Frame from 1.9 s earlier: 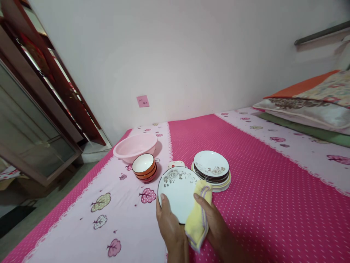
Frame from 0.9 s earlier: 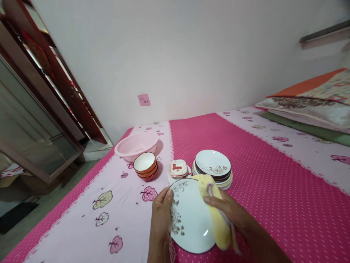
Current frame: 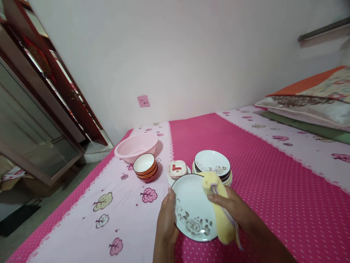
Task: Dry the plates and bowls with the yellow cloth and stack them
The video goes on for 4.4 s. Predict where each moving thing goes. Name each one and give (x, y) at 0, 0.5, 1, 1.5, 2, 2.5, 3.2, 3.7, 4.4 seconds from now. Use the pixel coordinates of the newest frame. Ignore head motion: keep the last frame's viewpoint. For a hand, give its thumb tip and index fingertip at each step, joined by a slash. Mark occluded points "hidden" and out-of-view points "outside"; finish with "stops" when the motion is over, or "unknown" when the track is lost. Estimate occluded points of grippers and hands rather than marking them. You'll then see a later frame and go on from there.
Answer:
white floral plate with dark rim: (196, 207) (191, 200) (190, 200) (193, 200) (191, 200) (202, 209) (192, 203) (206, 218) (195, 205)
yellow cloth: (220, 206) (215, 187) (201, 194) (202, 193) (201, 191) (205, 189) (210, 209) (233, 191) (224, 207)
left hand: (173, 186)/(184, 183) (171, 186)/(180, 182) (170, 189)/(181, 185) (174, 190)/(182, 184) (173, 191)/(179, 185) (183, 190)/(187, 183) (171, 187)/(181, 183) (184, 192)/(188, 189) (176, 190)/(179, 186)
right hand: (206, 193)/(201, 185) (207, 183)/(213, 176) (197, 206)/(193, 205) (204, 195)/(195, 189) (198, 213)/(189, 197) (205, 202)/(192, 182) (211, 220)/(210, 227) (234, 183)/(226, 172) (209, 190)/(206, 173)

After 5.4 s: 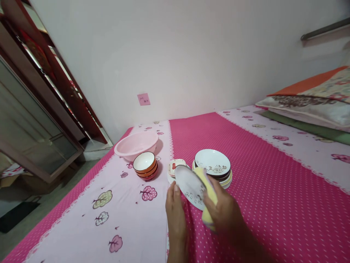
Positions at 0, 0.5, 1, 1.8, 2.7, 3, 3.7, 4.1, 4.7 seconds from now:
white floral plate with dark rim: (192, 188) (186, 199) (197, 215) (193, 205) (185, 192) (188, 194) (197, 199) (179, 190) (194, 191)
yellow cloth: (208, 196) (195, 203) (193, 195) (207, 193) (192, 204) (202, 198) (212, 188) (203, 186) (200, 199)
right hand: (204, 191)/(203, 174) (194, 210)/(183, 189) (204, 208)/(188, 186) (207, 192)/(199, 171) (176, 219)/(165, 204) (187, 210)/(171, 196) (212, 188)/(204, 168) (202, 203)/(185, 184) (182, 218)/(172, 207)

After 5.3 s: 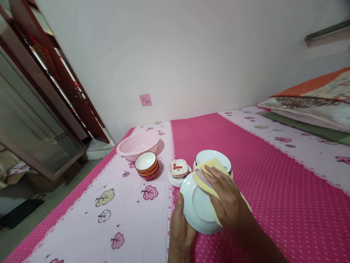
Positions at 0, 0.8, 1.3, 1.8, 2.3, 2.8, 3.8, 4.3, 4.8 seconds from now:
white floral plate with dark rim: (203, 202) (178, 191) (191, 191) (200, 204) (200, 203) (190, 194) (202, 197) (209, 207) (197, 198)
yellow cloth: (216, 186) (199, 193) (198, 200) (206, 194) (212, 189) (203, 190) (203, 197) (216, 186) (230, 198)
left hand: (183, 190)/(193, 181) (157, 190)/(171, 180) (173, 190)/(181, 179) (180, 192)/(187, 185) (176, 188)/(190, 181) (163, 189)/(179, 180) (173, 191)/(187, 181) (188, 192)/(196, 183) (176, 190)/(183, 183)
right hand: (215, 193)/(200, 174) (198, 213)/(176, 195) (186, 218)/(170, 206) (201, 212)/(178, 193) (202, 203)/(188, 183) (211, 206)/(193, 180) (194, 217)/(175, 203) (214, 201)/(193, 181) (221, 178)/(215, 168)

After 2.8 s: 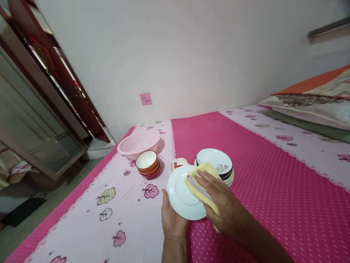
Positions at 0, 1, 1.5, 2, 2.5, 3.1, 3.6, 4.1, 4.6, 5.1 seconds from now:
white floral plate with dark rim: (190, 192) (202, 195) (210, 205) (198, 196) (195, 192) (185, 189) (185, 193) (190, 197) (188, 196) (187, 194)
yellow cloth: (204, 188) (204, 195) (217, 184) (232, 196) (226, 200) (189, 211) (202, 210) (197, 197) (196, 198) (193, 194)
left hand: (164, 188)/(180, 179) (174, 189)/(188, 179) (189, 190)/(197, 181) (176, 188)/(184, 181) (174, 183)/(178, 174) (166, 184)/(182, 188) (161, 188)/(173, 179) (166, 186)/(182, 178) (165, 186)/(181, 179) (164, 186)/(179, 179)
right hand: (212, 204)/(194, 178) (195, 215)/(176, 201) (215, 199)/(194, 180) (222, 176)/(216, 167) (215, 181)/(210, 173) (191, 216)/(182, 204) (210, 207)/(201, 197) (206, 218)/(191, 202) (201, 223)/(190, 211) (218, 204)/(199, 193)

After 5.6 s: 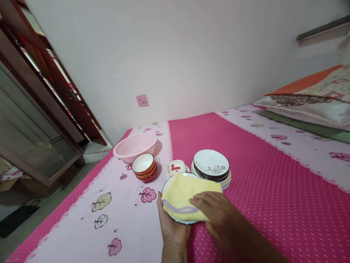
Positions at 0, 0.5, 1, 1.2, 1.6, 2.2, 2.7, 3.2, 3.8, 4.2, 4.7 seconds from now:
white floral plate with dark rim: (185, 199) (189, 202) (198, 206) (201, 206) (185, 199) (203, 207) (182, 199) (175, 198) (186, 195) (211, 169) (219, 165)
yellow cloth: (190, 197) (196, 204) (202, 192) (216, 188) (209, 206) (202, 202) (220, 212) (216, 233) stops
left hand: (164, 190)/(177, 182) (168, 188)/(182, 182) (176, 189)/(186, 185) (177, 189)/(190, 182) (164, 191)/(176, 182) (181, 191)/(188, 190) (158, 192)/(169, 182) (150, 194)/(160, 183) (158, 189)/(172, 181) (169, 187)/(183, 181) (174, 190)/(184, 184)
right hand: (209, 216)/(189, 203) (205, 232)/(185, 214) (201, 207)/(182, 192) (210, 195)/(195, 182) (211, 216)/(195, 208) (196, 207)/(182, 204) (216, 204)/(204, 198) (201, 190)/(204, 208) (201, 187)/(203, 196) (225, 173)/(224, 178) (229, 172)/(230, 174)

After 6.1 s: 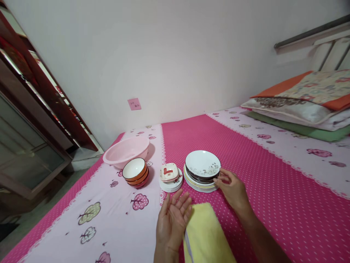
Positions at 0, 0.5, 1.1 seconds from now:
right hand: (215, 177)/(219, 169) (211, 181)/(211, 177) (211, 180)/(210, 174)

